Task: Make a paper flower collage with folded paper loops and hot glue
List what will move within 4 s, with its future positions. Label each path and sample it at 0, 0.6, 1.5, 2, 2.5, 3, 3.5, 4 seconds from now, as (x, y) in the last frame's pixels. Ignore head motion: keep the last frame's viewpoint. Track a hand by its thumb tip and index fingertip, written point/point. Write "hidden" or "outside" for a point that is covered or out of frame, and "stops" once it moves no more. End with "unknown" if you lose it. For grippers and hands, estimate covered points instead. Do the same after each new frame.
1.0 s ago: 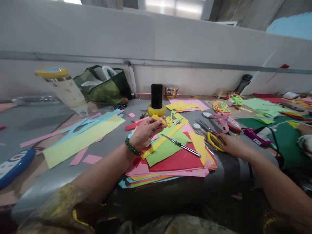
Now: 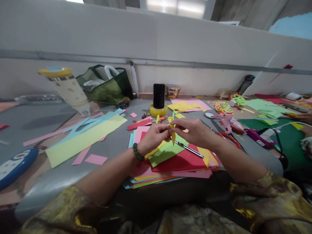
yellow and red handled scissors: (224, 136) (224, 136) (224, 136) (215, 137) (230, 134) (203, 147) (199, 147) (198, 147)
small folded yellow paper: (172, 131) (168, 122) (167, 123) (163, 120) stops
left hand: (179, 132)/(172, 137) (171, 120)/(167, 124) (176, 126)/(170, 128) (169, 122)/(167, 123) (165, 122)/(166, 122) (165, 121)/(166, 121) (166, 122)/(168, 123) (167, 122)/(168, 123)
right hand: (173, 129)/(167, 127) (168, 131)/(172, 131) (174, 125)/(177, 129) (219, 143)/(222, 145) (226, 141)/(225, 128) (199, 163)/(192, 141) (193, 158)/(187, 143) (193, 157)/(185, 143)

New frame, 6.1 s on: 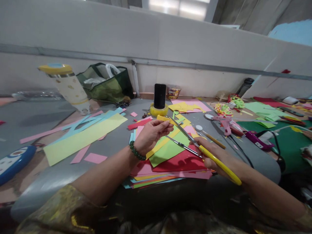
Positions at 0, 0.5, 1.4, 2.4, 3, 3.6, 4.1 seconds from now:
yellow and red handled scissors: (201, 148) (201, 148) (201, 148) (218, 136) (226, 136) stops
small folded yellow paper: (164, 119) (164, 119) (164, 119) (166, 118) (168, 120) (172, 121) (175, 122)
left hand: (168, 122)/(169, 123) (168, 122)/(169, 124) (168, 122)/(169, 124) (169, 121)/(169, 123) (174, 123)/(168, 123) (175, 126)/(171, 128) (179, 130)/(173, 132)
right hand: (205, 161)/(188, 142) (199, 161)/(189, 147) (197, 157)/(192, 146) (216, 136)/(214, 134) (172, 123)/(167, 126) (172, 124)/(171, 115) (172, 123)/(171, 116)

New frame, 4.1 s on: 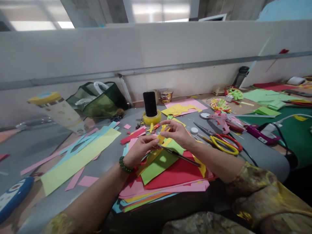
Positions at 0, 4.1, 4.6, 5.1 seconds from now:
right hand: (158, 135)/(159, 126) (191, 109)/(188, 107) (190, 110)/(187, 108) (179, 118)/(178, 119)

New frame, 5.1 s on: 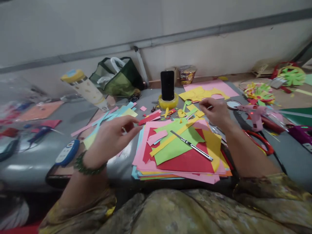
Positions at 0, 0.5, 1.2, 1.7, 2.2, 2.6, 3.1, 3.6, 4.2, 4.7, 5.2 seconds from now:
silver craft knife: (193, 146) (193, 144) (196, 143) (230, 147) (223, 128) stops
short pink paper strip: (157, 137) (157, 137) (156, 131) hidden hidden hidden hidden hidden hidden (155, 127) (156, 127)
green paper sheet: (176, 143) (176, 143) (176, 143) (183, 138) (182, 142) (178, 139) (171, 144) (170, 142) (173, 144) stops
long yellow paper strip: (175, 135) (175, 135) (175, 135) (185, 127) (183, 132) (179, 141) (171, 152) (172, 152) (173, 145) stops
left hand: (144, 129)/(141, 127) (157, 140)/(154, 137) (155, 132)/(153, 130) (178, 170)/(179, 136) (173, 165)/(180, 145) (177, 165)/(178, 147) (161, 141)/(158, 132) (154, 130)/(152, 129) (164, 140)/(162, 128) (155, 132)/(152, 129) unknown
right hand: (199, 106)/(198, 107) (187, 145)/(192, 144) (193, 138)/(197, 139) (225, 140)/(230, 147) (216, 134)/(215, 132) (184, 152)/(183, 141) (187, 146)/(184, 140) (181, 139)/(179, 136) (190, 142)/(187, 136) (188, 141)/(185, 135) (186, 140)/(185, 135)

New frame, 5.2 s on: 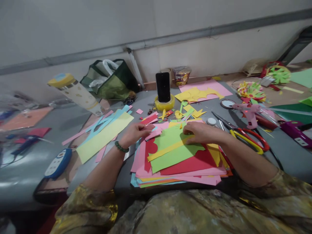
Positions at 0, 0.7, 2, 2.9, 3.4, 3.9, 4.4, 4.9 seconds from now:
pink glue gun: (249, 112) (249, 112) (285, 98) (195, 147) (195, 143) (196, 140) (235, 107) (240, 105)
short pink paper strip: (154, 131) (158, 132) (175, 145) (175, 146) (175, 146) (174, 145) (176, 135) (175, 133)
right hand: (185, 142)/(184, 137) (174, 132)/(172, 127) (256, 102)/(252, 105) (192, 157)/(185, 151) (191, 153)/(188, 150) (191, 152)/(186, 146) (227, 110)/(233, 121) (230, 108)/(236, 120)

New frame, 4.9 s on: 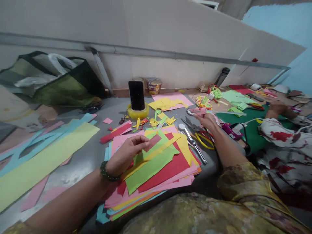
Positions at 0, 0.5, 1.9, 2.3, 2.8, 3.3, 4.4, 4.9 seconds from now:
short pink paper strip: (153, 142) (152, 141) (154, 143) (154, 145) (155, 146) (155, 145) (158, 137) (151, 137)
small pink paper piece: (123, 148) (123, 148) (123, 148) (123, 148) (123, 148) (123, 148) (134, 146) (134, 145)
left hand: (154, 144)/(149, 146) (155, 143)/(148, 146) (155, 145)/(156, 150) (154, 146)/(157, 152) (155, 146)/(160, 149) (156, 146)/(158, 152) (132, 147)/(129, 142) (129, 148)/(123, 149)
right hand: (194, 115)/(199, 124) (196, 119)/(201, 126) (153, 144)/(159, 145) (152, 143)/(160, 144) (153, 144)/(160, 135) (155, 145)/(160, 136) (157, 136)/(160, 129) (160, 133)/(161, 126)

